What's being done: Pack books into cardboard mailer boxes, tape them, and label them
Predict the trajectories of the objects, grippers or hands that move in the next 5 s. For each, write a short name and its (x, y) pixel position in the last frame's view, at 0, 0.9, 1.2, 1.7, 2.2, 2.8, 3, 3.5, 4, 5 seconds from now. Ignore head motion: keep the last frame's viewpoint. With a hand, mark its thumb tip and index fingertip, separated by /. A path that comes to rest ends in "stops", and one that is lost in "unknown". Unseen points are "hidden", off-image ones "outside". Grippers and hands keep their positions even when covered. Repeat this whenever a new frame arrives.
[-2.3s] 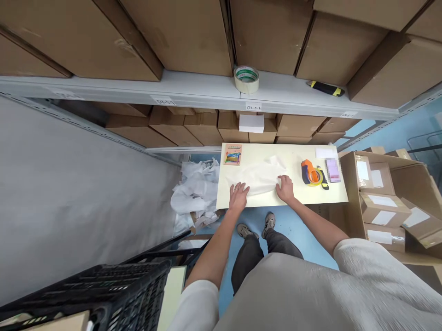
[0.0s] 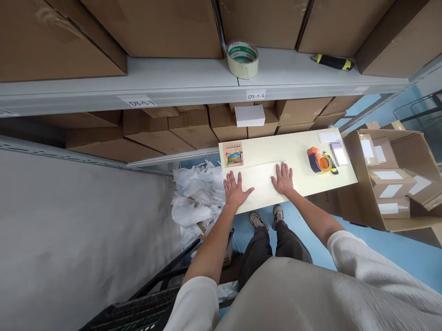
small orange book: (233, 154) (238, 155) (257, 163) (268, 176) (269, 177) (270, 171) (268, 172) (268, 172) (269, 173) (253, 177)
white foam wrapping sheet: (257, 180) (257, 180) (257, 180) (257, 180) (255, 180) (258, 176) (257, 176) (258, 176) (261, 175) (248, 176)
left hand: (251, 187)/(239, 172) (236, 164)/(234, 159) (252, 173)/(251, 166) (270, 189)/(268, 178) (269, 190)/(268, 179) (269, 186)/(268, 174) (268, 187)/(268, 175) (267, 189)/(272, 174) (272, 180)/(271, 175) (245, 182)/(244, 177)
right hand: (272, 177)/(276, 164) (251, 160)/(251, 156) (265, 164)/(263, 163) (279, 179)/(275, 177) (286, 174)/(287, 174) (286, 169)/(287, 170) (277, 172)/(278, 173) (277, 176)/(274, 173) (279, 171)/(277, 168) (263, 179)/(262, 175)

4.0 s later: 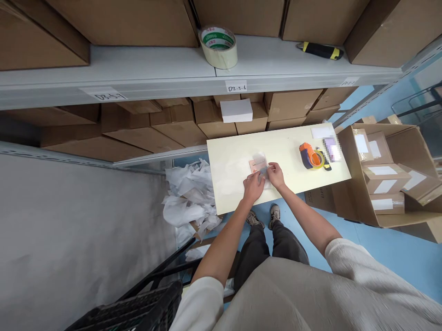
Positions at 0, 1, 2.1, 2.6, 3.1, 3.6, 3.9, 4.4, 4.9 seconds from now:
small orange book: (259, 171) (243, 175) (274, 163) stops
white foam wrapping sheet: (250, 173) (237, 175) (265, 164) stops
black and yellow utility knife: (325, 161) (325, 161) (320, 156) (318, 158) (319, 150) (276, 169) (262, 168) (254, 165) (260, 176)
left hand: (262, 178)/(262, 173) (235, 181)/(233, 175) (269, 177)/(269, 171) (269, 177)/(270, 170) (270, 178)/(270, 170) (249, 186)/(251, 178) (238, 189)/(238, 177) stops
right hand: (269, 169)/(268, 165) (253, 177)/(252, 173) (320, 163)/(316, 160) (321, 164)/(320, 160) (325, 154)/(321, 151) (278, 173)/(276, 172) (264, 171)/(264, 174) (256, 168)/(256, 169) (262, 181)/(262, 181)

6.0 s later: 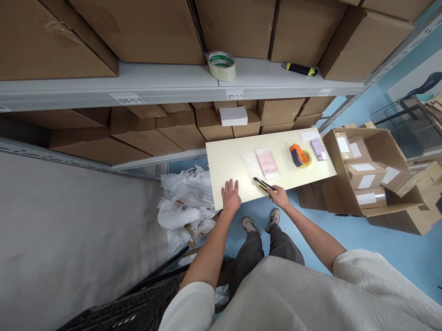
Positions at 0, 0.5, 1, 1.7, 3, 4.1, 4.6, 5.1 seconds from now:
small orange book: (268, 164) (268, 164) (268, 164) (268, 164) (268, 164) (265, 162) (263, 162) (252, 166)
white foam wrapping sheet: (260, 165) (260, 165) (260, 165) (260, 165) (260, 165) (259, 164) (259, 164) (251, 167)
black and yellow utility knife: (264, 185) (273, 179) (302, 133) (293, 76) (300, 76) stops
left hand: (235, 196)/(236, 182) (235, 198)/(236, 183) (236, 191)/(234, 178) (242, 185)/(236, 174) (240, 178)/(232, 168) (263, 172)/(264, 163) (260, 167)/(262, 165) (247, 164)/(249, 166)
right hand: (266, 187)/(268, 193) (272, 185)/(271, 182) (305, 137)/(301, 134) (299, 83)/(295, 80) (257, 168)/(256, 158) (272, 162)/(270, 155) (270, 154)/(268, 151) (262, 163)/(260, 158)

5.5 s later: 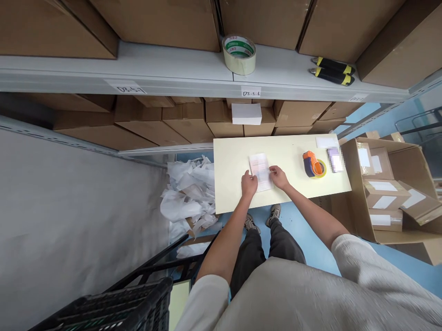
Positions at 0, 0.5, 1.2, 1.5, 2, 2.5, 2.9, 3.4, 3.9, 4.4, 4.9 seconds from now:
small orange book: (260, 171) (259, 170) (242, 164) (226, 158) (225, 158) (224, 160) (233, 162) stops
white foam wrapping sheet: (260, 172) (259, 171) (243, 166) (227, 160) (225, 160) (224, 162) (233, 163) stops
left hand: (254, 175)/(252, 170) (255, 181)/(255, 172) (240, 178)/(241, 169) (227, 175)/(226, 166) (228, 176)/(225, 164) (230, 176)/(230, 166) (240, 182)/(240, 172) (259, 197)/(256, 188) (211, 289)/(197, 279) outside outside
right hand: (272, 174)/(269, 169) (270, 174)/(270, 170) (254, 168)/(256, 164) (238, 165)/(240, 160) (237, 164)/(234, 162) (248, 170)/(244, 166) (268, 178)/(262, 175) (278, 186)/(272, 184) (226, 250)/(217, 255) outside outside

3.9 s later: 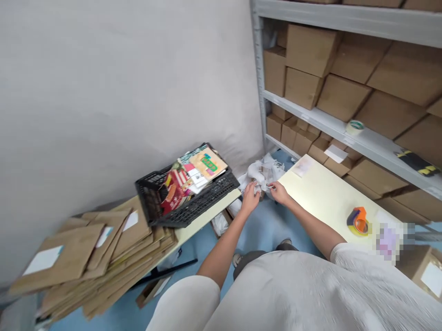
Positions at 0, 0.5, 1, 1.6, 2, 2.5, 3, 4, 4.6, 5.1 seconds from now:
small cardboard mailer box with white label: (59, 257) (59, 257) (59, 257) (59, 257) (63, 263) (81, 256) (68, 237) (270, 192) (308, 191) (319, 184)
left hand: (257, 192)/(258, 183) (192, 219)/(192, 208) (165, 223)/(166, 210) (93, 252)/(89, 241) (44, 279)/(42, 269) (44, 268)/(28, 266) (16, 253)/outside (249, 193)/(252, 181) (294, 180)/(296, 176) (310, 174)/(310, 171)
right hand: (271, 189)/(267, 187) (204, 209)/(199, 208) (183, 208)/(178, 207) (120, 234)/(111, 237) (94, 259)/(89, 259) (90, 257)/(91, 251) (73, 243)/(81, 231) (288, 205)/(292, 196) (322, 202)/(327, 199) (336, 193)/(344, 188)

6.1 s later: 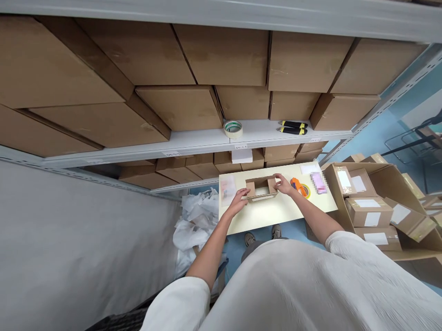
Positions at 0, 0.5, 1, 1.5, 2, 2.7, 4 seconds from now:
orange and blue tape dispenser: (300, 188) (300, 188) (298, 189) (297, 190) (287, 178) (265, 176) (263, 181)

